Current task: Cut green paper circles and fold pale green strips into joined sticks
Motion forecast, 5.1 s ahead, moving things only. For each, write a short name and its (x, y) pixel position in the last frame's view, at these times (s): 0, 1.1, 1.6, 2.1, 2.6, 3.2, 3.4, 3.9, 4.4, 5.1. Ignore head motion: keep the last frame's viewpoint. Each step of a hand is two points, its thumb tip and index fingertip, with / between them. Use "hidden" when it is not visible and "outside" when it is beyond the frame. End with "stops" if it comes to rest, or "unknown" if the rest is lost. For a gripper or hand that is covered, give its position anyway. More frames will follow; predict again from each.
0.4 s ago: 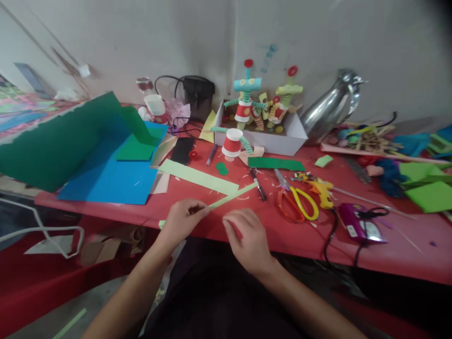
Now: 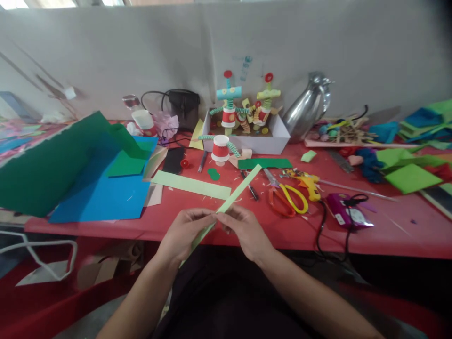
narrow pale green paper strip: (222, 209) (218, 199) (189, 197) (187, 196) (187, 203) (198, 207) (206, 207) (211, 212) (212, 204) (206, 200)
left hand: (220, 216)/(220, 216) (220, 202)/(219, 203) (190, 197)/(189, 197) (195, 201)/(194, 201) unknown
right hand: (218, 212)/(222, 214) (217, 211)/(214, 215) (225, 235)/(223, 238) (212, 225)/(211, 232) (224, 251)/(222, 256) (282, 202)/(281, 197) (256, 208)/(249, 197) (218, 208)/(219, 201) (216, 224)/(219, 214) (220, 219)/(223, 221)

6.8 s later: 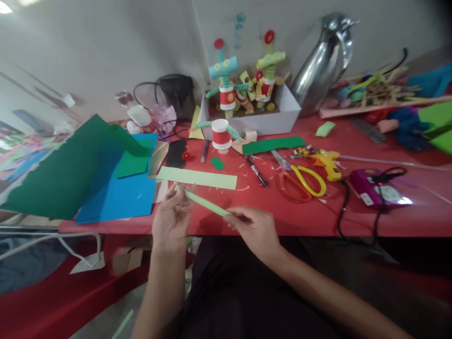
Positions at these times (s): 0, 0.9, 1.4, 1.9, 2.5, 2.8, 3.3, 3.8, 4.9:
narrow pale green paper strip: (206, 202) (215, 200) (213, 188) (211, 191) (212, 191) (213, 192) (205, 194) (211, 196) (221, 206)
short pale green paper strip piece: hidden hidden hidden hidden hidden hidden hidden (210, 201) (165, 179)
scissors with red and yellow handles: (295, 177) (292, 173) (303, 209) (281, 237) (281, 238) (280, 236) (295, 232) (291, 184) (294, 184)
left hand: (182, 188)/(176, 185) (220, 195)/(215, 202) (212, 190)/(213, 201) (213, 194)/(210, 203) (214, 193)/(210, 205) (213, 197)/(211, 206) (206, 197)/(205, 208) (211, 192)/(212, 192) (150, 164)/(149, 159)
right hand: (227, 216)/(226, 215) (303, 185)/(299, 172) (308, 227)/(294, 206) (311, 233)/(268, 247) (305, 227)/(268, 249) (315, 213)/(271, 240) (314, 222)/(294, 251) (288, 184)/(287, 178) (238, 203)/(234, 206)

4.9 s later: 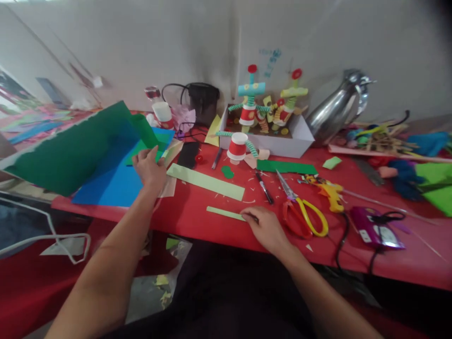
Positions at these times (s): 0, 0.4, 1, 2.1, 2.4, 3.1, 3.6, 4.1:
narrow pale green paper strip: (227, 214) (247, 177) stops
short pale green paper strip piece: (176, 176) (165, 167) stops
wide pale green paper strip: (206, 182) (208, 190) (222, 225) (231, 223) (231, 223) (225, 223) (224, 223) (221, 225)
left hand: (165, 158)/(165, 153) (219, 213)/(220, 197) (215, 240)/(225, 234) (217, 225)/(214, 222) (204, 222)/(200, 220) (194, 218)/(193, 215) (195, 219)/(192, 223) (187, 240)/(199, 226)
right hand: (245, 215)/(239, 217) (264, 182)/(256, 179) (259, 251)/(251, 239) (264, 236)/(268, 242) (264, 236)/(269, 243) (262, 236)/(269, 243) (260, 245)/(247, 237) (245, 257)/(238, 237)

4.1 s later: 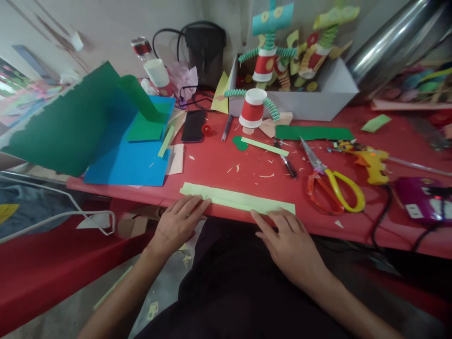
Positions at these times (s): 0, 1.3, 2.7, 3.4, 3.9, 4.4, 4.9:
left hand: (198, 215)/(210, 202) (214, 194)/(221, 185) (215, 200)/(223, 200) (254, 211)/(266, 205) (206, 205)/(221, 200) (197, 202)/(212, 201) (176, 210)/(190, 200)
right hand: (261, 231)/(253, 212) (282, 204)/(273, 198) (291, 220)/(274, 213) (308, 219)/(292, 207) (266, 226)/(258, 208) (261, 228)/(259, 208) (262, 225)/(258, 208)

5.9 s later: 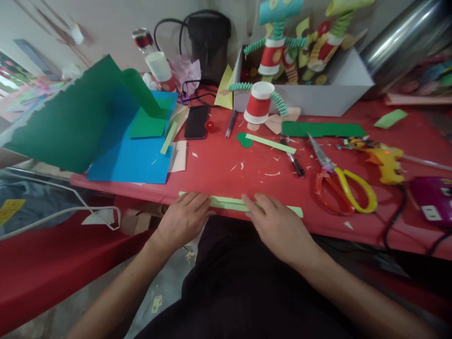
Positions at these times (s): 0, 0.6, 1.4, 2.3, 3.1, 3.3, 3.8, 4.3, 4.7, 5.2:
wide pale green paper strip: (237, 204) (238, 205) (238, 205) (238, 202) (237, 200) (238, 199) (238, 197) (236, 196) (235, 196) (245, 196)
left hand: (213, 212)/(214, 203) (204, 209)/(215, 201) (198, 202)/(203, 201) (203, 197)/(204, 199) (207, 194)/(203, 195) (206, 194)/(203, 194) (242, 218)/(255, 202) (257, 226)/(258, 198) (264, 217)/(264, 199) (252, 196)/(255, 200)
right hand: (251, 213)/(245, 198) (236, 211)/(227, 203) (234, 211)/(230, 208) (235, 199)/(232, 202) (276, 204)/(280, 201) (279, 203)/(282, 203) (280, 201)/(284, 205) (284, 199)/(284, 203) (284, 197)/(285, 200) (289, 204)/(289, 208)

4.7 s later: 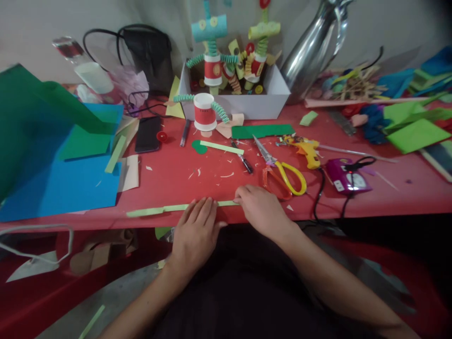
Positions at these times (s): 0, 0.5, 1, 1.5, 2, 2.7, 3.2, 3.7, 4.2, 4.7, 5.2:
wide pale green paper strip: (194, 206) (203, 205) (200, 190) (192, 146) (188, 190) (200, 197) (196, 197) (195, 196) (197, 197) stops
left hand: (223, 221)/(221, 203) (210, 203)/(213, 206) (196, 185)/(198, 192) (197, 144)/(205, 141) (187, 185)/(189, 188) (188, 196)/(190, 197) (187, 198)/(189, 198) stops
right hand: (239, 198)/(240, 201) (243, 204)/(243, 207) (241, 190)/(236, 194) (236, 151)/(237, 155) (236, 187)/(239, 188) (240, 193)/(237, 197) (243, 189)/(238, 194) (247, 191)/(241, 183) (247, 191)/(238, 193) stops

